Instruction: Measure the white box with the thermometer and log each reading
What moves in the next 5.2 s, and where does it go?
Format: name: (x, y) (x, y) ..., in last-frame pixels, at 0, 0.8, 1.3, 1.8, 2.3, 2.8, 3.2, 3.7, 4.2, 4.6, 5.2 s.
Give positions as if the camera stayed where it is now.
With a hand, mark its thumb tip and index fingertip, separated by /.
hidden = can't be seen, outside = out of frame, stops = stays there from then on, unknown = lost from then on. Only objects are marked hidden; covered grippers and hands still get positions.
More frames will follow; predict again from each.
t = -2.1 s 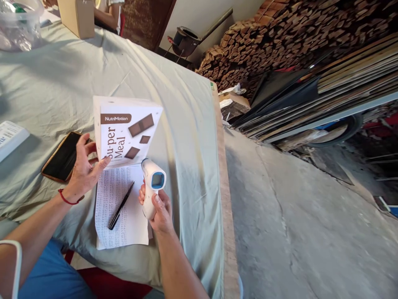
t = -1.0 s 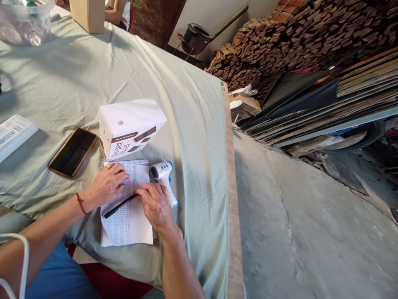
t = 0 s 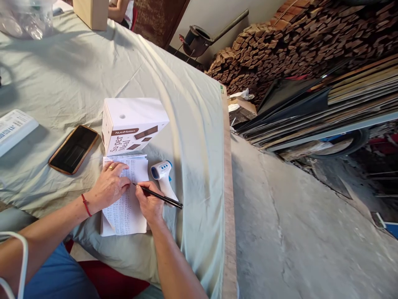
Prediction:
white Super Meal box: (133, 126) (133, 126) (133, 126) (133, 126) (133, 126) (133, 126) (133, 127) (132, 127) (143, 134) stops
white and blue infrared thermometer: (164, 179) (164, 179) (164, 179) (164, 179) (164, 179) (164, 179) (164, 179) (162, 173) (154, 174) (153, 174) (162, 177)
black pen: (159, 196) (158, 196) (158, 196) (159, 196) (160, 196) (153, 207) (138, 205) (135, 206) stops
left hand: (126, 182)/(128, 186) (126, 182)/(128, 186) (127, 182)/(127, 186) (127, 182)/(127, 186) (127, 182)/(127, 187) (121, 168)/(120, 169) unknown
right hand: (137, 185)/(137, 187) (137, 185)/(137, 188) (138, 186)/(137, 188) (140, 185)/(138, 188) (141, 185)/(140, 188) (146, 187)/(140, 181) (144, 190)/(129, 182) (158, 181)/(163, 177) (155, 182)/(145, 188) (154, 181)/(144, 186) (162, 185)/(151, 186)

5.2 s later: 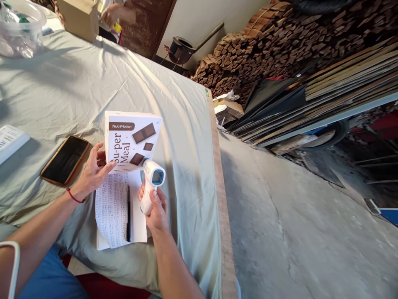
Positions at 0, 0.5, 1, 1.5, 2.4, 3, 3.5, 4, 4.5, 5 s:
white Super Meal box: (131, 141) (114, 130) (118, 132) stops
white and blue infrared thermometer: (152, 182) (160, 182) (151, 181) stops
black pen: (128, 213) (128, 213) (128, 213) (135, 207) (152, 205) (153, 204) stops
left hand: (115, 162)/(106, 145) (107, 157)/(88, 138) (118, 192)/(120, 185) (119, 191)/(122, 190) (121, 192)/(122, 196) stops
right hand: (152, 190)/(143, 191) (159, 187)/(149, 187) (145, 189)/(151, 184) (142, 197)/(138, 188) (133, 194)/(132, 196) stops

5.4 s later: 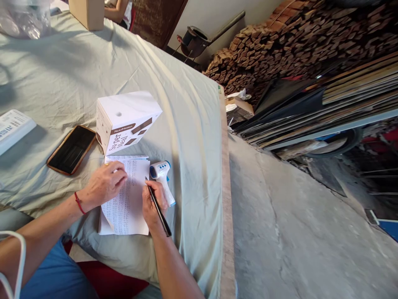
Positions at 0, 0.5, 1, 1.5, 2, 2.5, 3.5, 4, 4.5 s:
white Super Meal box: (126, 124) (124, 120) (121, 116) (141, 138) (142, 140) (143, 139) (125, 122) stops
white and blue infrared thermometer: (162, 179) (162, 179) (172, 177) (164, 181) (157, 181) (155, 181) (165, 173) (166, 179) (166, 179)
black pen: (158, 208) (140, 202) (140, 202) (140, 202) (140, 202) (140, 202) (140, 202) (141, 204) (170, 212)
right hand: (148, 188)/(143, 184) (156, 186)/(151, 176) (161, 185)/(155, 184) (159, 192)/(148, 191) (154, 189)/(145, 189) (154, 192)/(142, 187) (157, 180)/(166, 177) (142, 190)/(141, 183) (151, 193)/(147, 190)

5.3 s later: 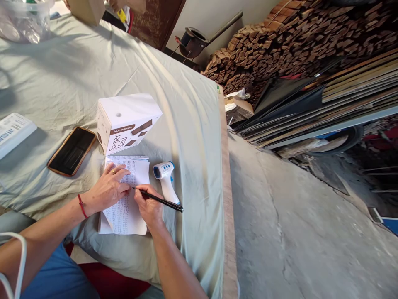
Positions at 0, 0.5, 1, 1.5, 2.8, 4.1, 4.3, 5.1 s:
white Super Meal box: (127, 125) (127, 125) (127, 125) (127, 125) (127, 125) (127, 125) (127, 125) (119, 116)
white and blue infrared thermometer: (166, 179) (166, 179) (166, 179) (166, 179) (166, 179) (166, 179) (166, 179) (163, 172)
black pen: (159, 199) (157, 199) (157, 199) (158, 199) (161, 200) (169, 209) (162, 202) (126, 204)
right hand: (137, 189)/(135, 191) (137, 189)/(134, 191) (138, 189)/(135, 191) (138, 189)/(135, 191) (142, 189)/(138, 190) (147, 192)/(144, 190) (141, 191)/(140, 196) (157, 179)/(163, 169)

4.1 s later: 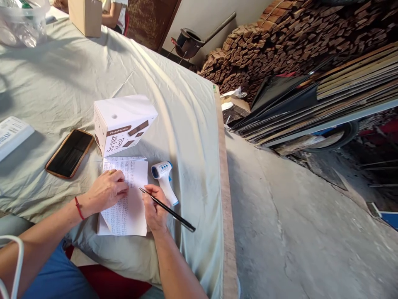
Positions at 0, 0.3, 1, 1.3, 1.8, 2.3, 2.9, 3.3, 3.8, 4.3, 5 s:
white Super Meal box: (124, 125) (124, 125) (116, 118) (112, 115) (124, 144) (124, 144) (125, 144) (125, 137) (124, 128) stops
white and blue infrared thermometer: (164, 179) (164, 179) (161, 173) (168, 176) (130, 194) (127, 196) (148, 215) (165, 192) (160, 207) stops
black pen: (168, 209) (161, 202) (125, 205) (125, 205) (125, 205) (125, 205) (125, 205) (125, 205) (136, 212) (166, 215) (157, 202)
right hand: (146, 193)/(142, 191) (140, 192)/(139, 197) (155, 180)/(161, 170) (160, 179)/(159, 181) (133, 187)/(132, 189) (133, 187)/(129, 188) (146, 201)/(147, 197) (160, 193)/(169, 190) (134, 196)/(131, 184) (147, 194)/(142, 189) (138, 193)/(138, 198)

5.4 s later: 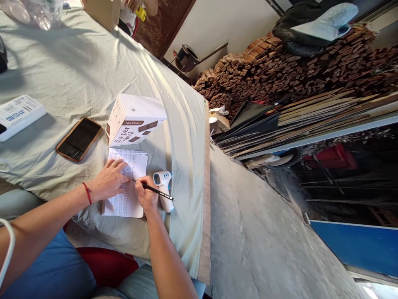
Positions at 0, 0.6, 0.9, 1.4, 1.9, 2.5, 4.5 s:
white and blue infrared thermometer: (164, 188) (164, 188) (164, 188) (164, 188) (164, 188) (164, 188) (178, 188)
black pen: (154, 189) (156, 190) (155, 191) (154, 191) (155, 190) (131, 191) (131, 191)
left hand: (124, 190)/(127, 183) (124, 190)/(127, 183) (124, 190)/(127, 183) (124, 191)/(126, 183) (124, 190)/(127, 183) (118, 142)/(107, 116) (115, 141)/(108, 118)
right hand: (139, 181)/(137, 186) (140, 181)/(139, 185) (140, 180)/(139, 185) (140, 180)/(139, 185) (141, 180)/(140, 186) (150, 184)/(145, 175) (171, 188)/(167, 192)

